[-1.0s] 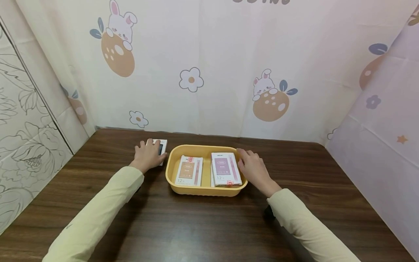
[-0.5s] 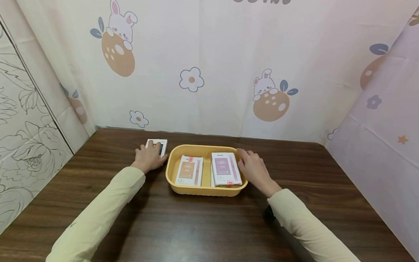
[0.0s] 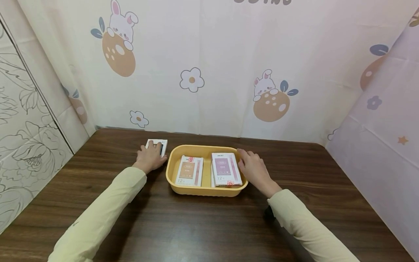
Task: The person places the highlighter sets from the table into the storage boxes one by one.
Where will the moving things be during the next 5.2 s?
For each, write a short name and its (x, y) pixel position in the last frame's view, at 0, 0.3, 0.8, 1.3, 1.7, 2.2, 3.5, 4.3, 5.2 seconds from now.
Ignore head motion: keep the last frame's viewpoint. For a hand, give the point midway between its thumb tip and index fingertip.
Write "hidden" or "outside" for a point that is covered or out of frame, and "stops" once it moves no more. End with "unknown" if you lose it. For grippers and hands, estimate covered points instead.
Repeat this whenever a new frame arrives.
white highlighter set box with dark green panel: (155, 151) (155, 150) (153, 150) (151, 146) (153, 143) (160, 141) (189, 156) (191, 164) (191, 166)
left hand: (168, 150) (168, 150) (166, 149) (165, 146) (166, 143) (174, 143) (204, 158) (206, 165) (205, 168)

